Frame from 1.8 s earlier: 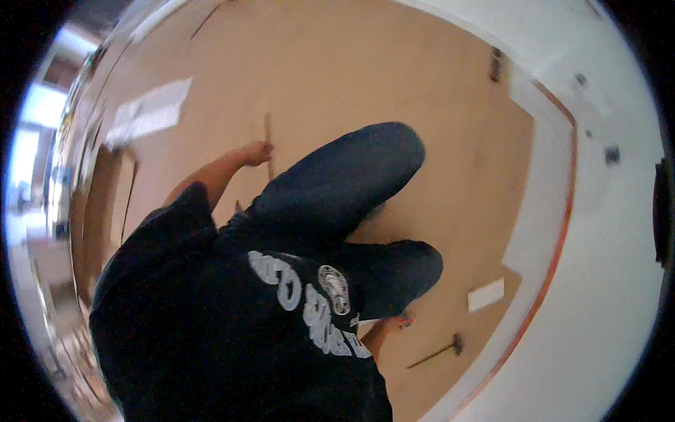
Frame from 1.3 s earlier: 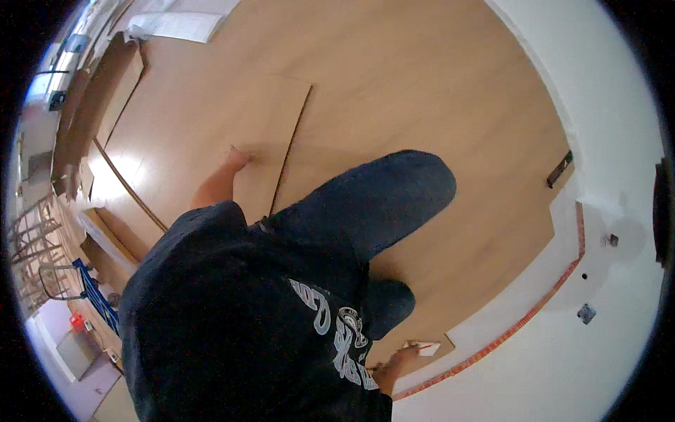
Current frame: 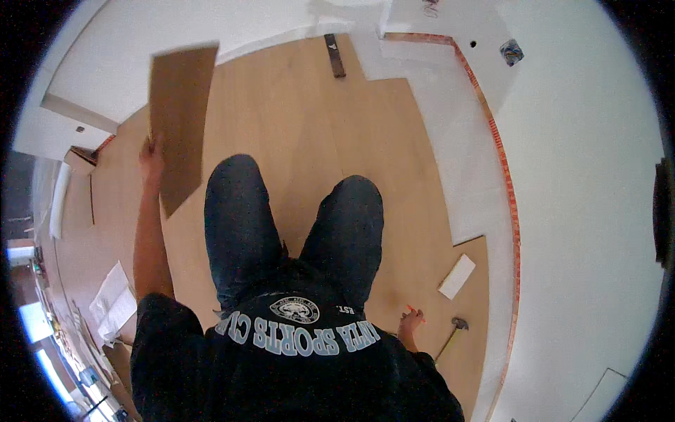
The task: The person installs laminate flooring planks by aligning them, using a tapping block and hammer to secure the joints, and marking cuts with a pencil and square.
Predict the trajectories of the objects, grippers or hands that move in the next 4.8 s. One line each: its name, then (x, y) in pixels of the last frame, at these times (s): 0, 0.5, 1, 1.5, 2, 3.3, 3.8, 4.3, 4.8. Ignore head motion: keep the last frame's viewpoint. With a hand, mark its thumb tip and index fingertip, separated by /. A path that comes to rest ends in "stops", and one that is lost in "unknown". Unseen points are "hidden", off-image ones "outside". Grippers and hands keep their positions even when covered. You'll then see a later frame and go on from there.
short light-wood laminate plank: (181, 121) (331, 46) (389, 89) (381, 73) (378, 57) (382, 60) stops
red pencil: (415, 314) (436, 192) (425, 154) (402, 139) (400, 112) (403, 108) (419, 89) (414, 86) (414, 85)
left hand: (164, 137)/(162, 136) (303, 44)/(304, 45) (371, 85)/(371, 87) (363, 59)/(363, 63) (361, 48)/(356, 53) (379, 55)/(385, 50) stops
right hand: (423, 305)/(423, 305) (438, 187)/(439, 184) (424, 145)/(427, 153) (406, 130)/(412, 140) (402, 103)/(411, 113) (403, 101)/(410, 108) (414, 81)/(414, 85) (409, 79)/(412, 81) (409, 79)/(411, 80)

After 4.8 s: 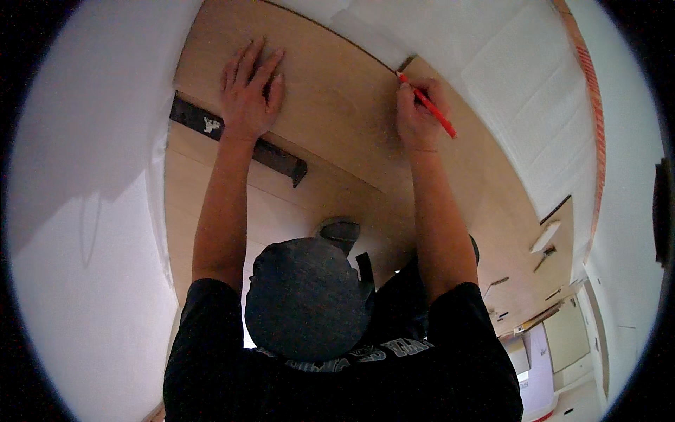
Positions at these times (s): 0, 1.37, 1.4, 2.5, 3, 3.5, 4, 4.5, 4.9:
short light-wood laminate plank: (322, 97) (323, 102) (323, 102) (418, 143) (424, 154) (456, 207) (471, 242) stops
red pencil: (427, 104) (430, 108) (431, 110) (470, 256) (489, 278) (469, 289) (479, 284) (452, 295) (449, 301)
metal try square: (496, 283) (496, 283) (496, 283) (496, 283) (496, 283) (476, 299) (500, 284) (475, 264) (474, 263)
left hand: (278, 74)/(283, 51) (275, 76)/(281, 52) (275, 75)/(281, 52) (265, 139)/(265, 114) (307, 210)/(312, 190) (374, 221)/(395, 207) (431, 248)/(459, 231) (432, 273)/(445, 265) (436, 272)/(446, 267)
right hand: (406, 86)/(409, 86) (403, 93)/(409, 90) (401, 96)/(407, 92) (476, 255)/(480, 250) (488, 281)/(489, 283) (466, 284)/(476, 284) (479, 283)/(489, 279) (444, 294)/(454, 287) (443, 297)/(456, 292)

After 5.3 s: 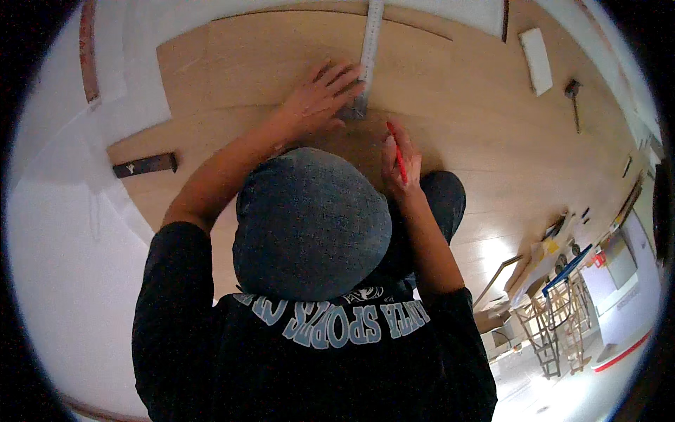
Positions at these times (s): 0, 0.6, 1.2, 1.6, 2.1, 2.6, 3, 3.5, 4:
short light-wood laminate plank: (327, 58) (327, 58) (327, 58) (327, 58) (327, 58) (327, 58) (327, 58) (349, 64) (323, 77)
red pencil: (398, 152) (408, 59) (406, 50) (405, 48) (401, 59) (389, 158) (482, 70) outside (508, 121)
metal try square: (367, 70) (374, 68) (373, 67) (374, 66) (372, 67) (371, 67) (368, 69) (390, 72) (354, 77)
left hand: (341, 119)/(363, 86) (351, 121)/(374, 83) (346, 124)/(372, 82) (348, 122)/(372, 82) (349, 121)/(372, 82) (346, 114)/(369, 77) (349, 106)/(362, 65) (373, 52)/(367, 21) (338, 54)/(332, 25)
right hand: (388, 140)/(392, 126) (406, 57)/(406, 50) (404, 50)/(403, 42) (402, 48)/(402, 40) (395, 58)/(395, 50) (392, 142)/(389, 142) (463, 68)/(470, 55) outside (507, 146)/(506, 140)

